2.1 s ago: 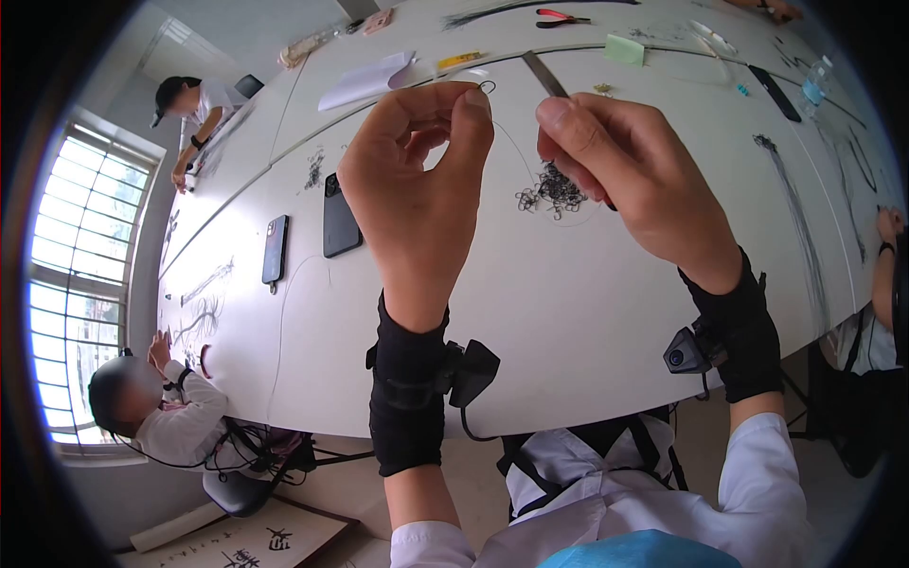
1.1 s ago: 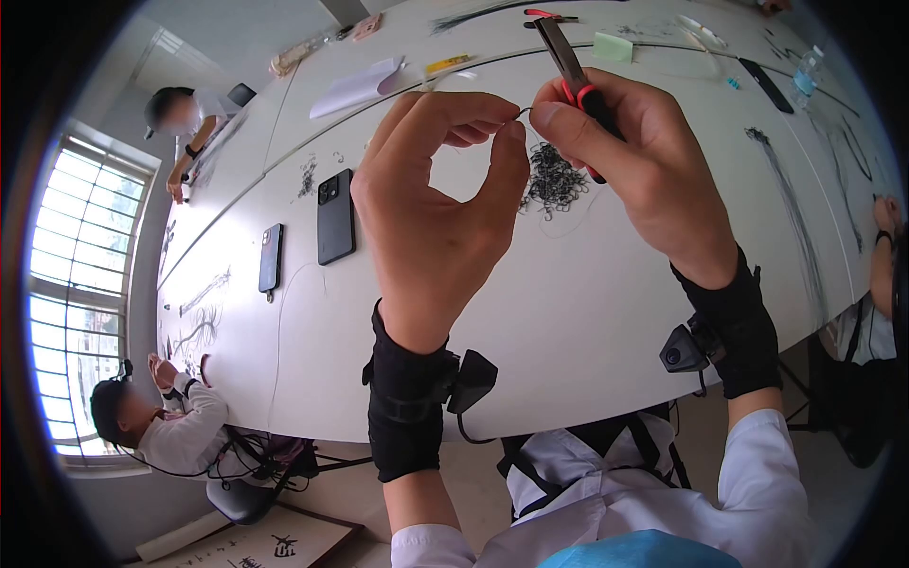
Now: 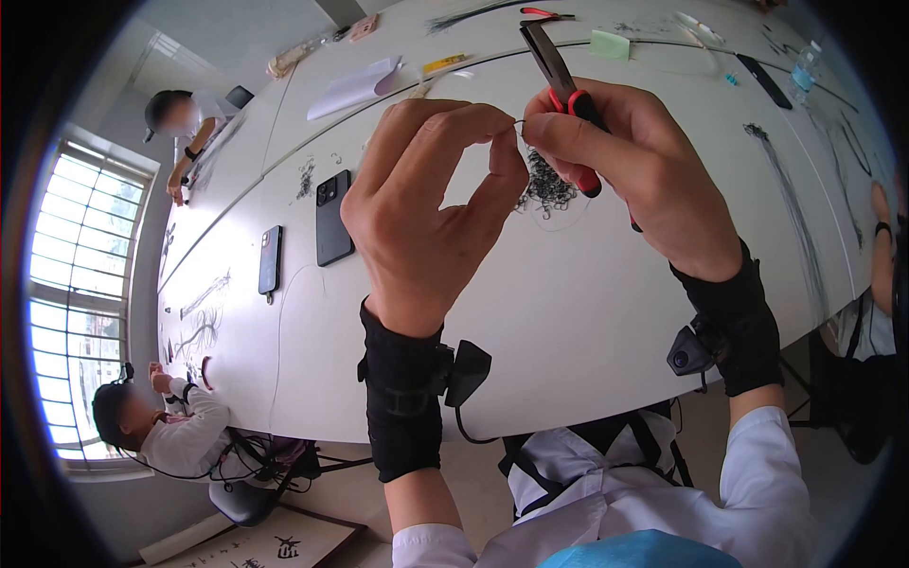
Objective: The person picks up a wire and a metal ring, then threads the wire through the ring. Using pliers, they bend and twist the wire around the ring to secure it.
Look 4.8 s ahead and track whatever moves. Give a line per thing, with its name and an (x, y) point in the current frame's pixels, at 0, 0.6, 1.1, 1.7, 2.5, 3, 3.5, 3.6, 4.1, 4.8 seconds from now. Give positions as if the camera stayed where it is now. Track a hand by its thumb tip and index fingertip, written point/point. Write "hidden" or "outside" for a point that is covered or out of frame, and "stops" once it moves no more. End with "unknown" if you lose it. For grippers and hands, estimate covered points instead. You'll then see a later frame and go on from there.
red and black pliers: (568, 99) (580, 94) (579, 116) (578, 122) (590, 120) (591, 123) (557, 86) (546, 104) (540, 123) (544, 120)
small metal ring with thin wire: (518, 121) (512, 109) (505, 118) (515, 114) (511, 115) (509, 119) (482, 99) (475, 95) stops
left hand: (498, 141)/(496, 119) (496, 132)/(485, 107) (497, 137)/(482, 116) (501, 135)/(489, 119) (499, 140)/(487, 121) (497, 138)/(484, 118) (467, 110)/(455, 101) (460, 108)/(448, 99) stops
right hand: (538, 129)/(537, 154) (531, 123)/(539, 122) (525, 124)/(536, 112) (536, 127)/(530, 103) (533, 121)/(533, 100) (528, 127)/(527, 101) (529, 112)/(544, 115) (526, 121)/(536, 129) (517, 139)/(523, 125) (519, 135)/(530, 128)

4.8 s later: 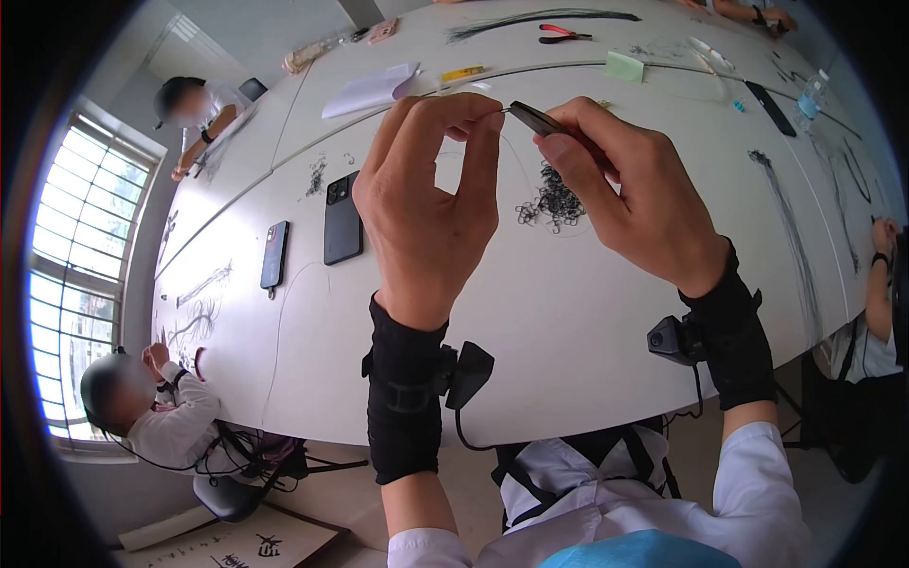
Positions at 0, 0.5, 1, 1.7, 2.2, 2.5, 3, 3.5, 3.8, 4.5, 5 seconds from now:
red and black pliers: (568, 138) (564, 142) (559, 144) (611, 127) (594, 153) (601, 140) (567, 168) (554, 170) (560, 165) (570, 151) (589, 134)
small metal ring with thin wire: (506, 109) (503, 113) (499, 115) (558, 120) (571, 163) (534, 132) (491, 110) (512, 119) (514, 120) (521, 114) (540, 124)
left hand: (492, 120)/(486, 112) (489, 124)/(485, 112) (491, 126)/(481, 114) (513, 129)/(515, 105) (558, 178)/(566, 149) (524, 146)/(514, 137) (483, 126)/(475, 118) (500, 136)/(497, 127) (504, 134)/(498, 126) (509, 125)/(509, 126) (502, 120)/(525, 119)
right hand: (546, 150)/(554, 145) (544, 152)/(562, 154) (537, 154)/(555, 157) (576, 119)/(564, 146) (580, 148)/(591, 187) (588, 109)/(588, 154) (566, 135)/(535, 188) (549, 147)/(536, 198) (552, 138)/(540, 198) (558, 123)/(546, 178) (562, 121)/(562, 161)

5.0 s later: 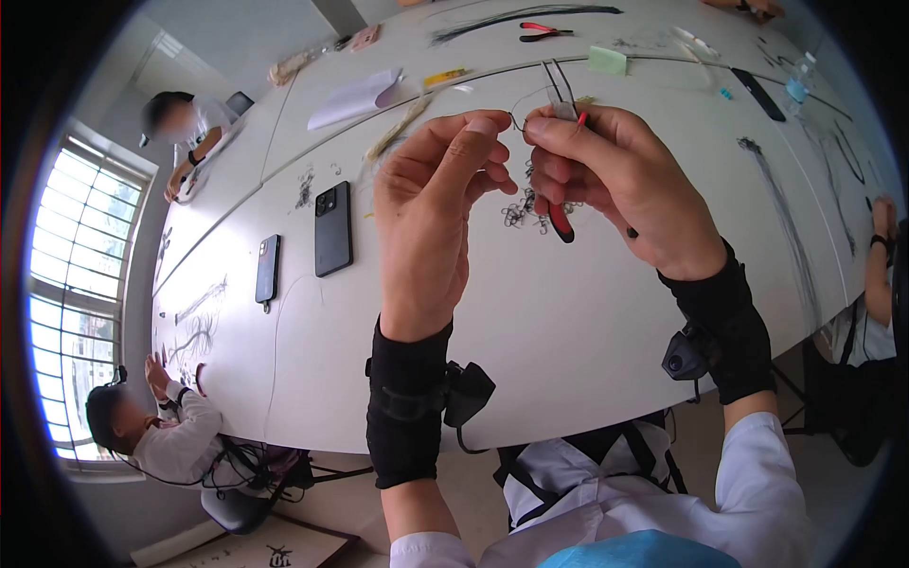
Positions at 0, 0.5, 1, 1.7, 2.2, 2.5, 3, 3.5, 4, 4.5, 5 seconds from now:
small metal ring with thin wire: (517, 125) (518, 137) (522, 134) (521, 136) (518, 139) (518, 140) (518, 144) (517, 142) (513, 136) (513, 141) (513, 147)
left hand: (477, 124)/(502, 121) (490, 131)/(511, 139) (502, 132)/(524, 139) (495, 128)/(521, 143) (487, 133)/(516, 151) (487, 136)/(514, 152) (493, 135)/(516, 148) (495, 137)/(515, 150) (484, 135)/(496, 136) (497, 144)/(505, 146) (495, 144)/(507, 153)
right hand: (538, 121)/(542, 163) (535, 128)/(534, 162) (540, 133)/(534, 161) (538, 137)/(544, 169) (534, 137)/(535, 167) (534, 137)/(538, 168) (532, 141)/(525, 159) (532, 142)/(525, 161) (536, 135)/(526, 163) (527, 140)/(528, 155) (525, 147)/(529, 156)

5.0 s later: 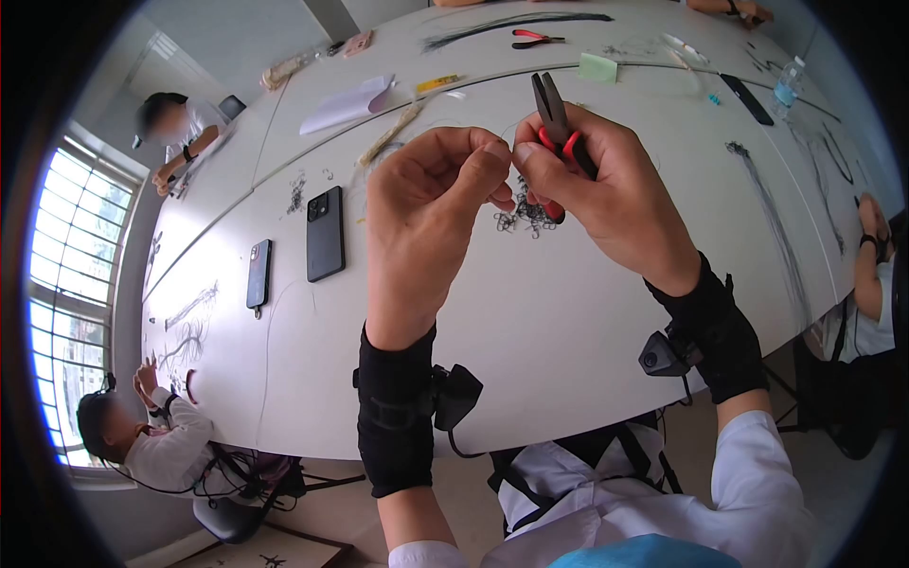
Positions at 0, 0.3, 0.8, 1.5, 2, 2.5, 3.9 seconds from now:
red and black pliers: (561, 143) (562, 140) (561, 141) (559, 140) (555, 142) (556, 142) (625, 290)
small metal ring with thin wire: (511, 151) (514, 148) (512, 152) (513, 153) (509, 157) (510, 150) (733, 85)
left hand: (494, 148)/(505, 157) (485, 143)/(504, 158) (494, 148)/(505, 154) (490, 144)/(507, 159) (486, 143)/(505, 158) (483, 137)/(500, 153) (733, 90)/(723, 88)
right hand: (523, 151)/(526, 160) (525, 146)/(521, 160) (523, 149)/(519, 165) (528, 153)/(520, 166) (525, 159)/(520, 170) (528, 146)/(522, 171) (596, 309)/(603, 287)

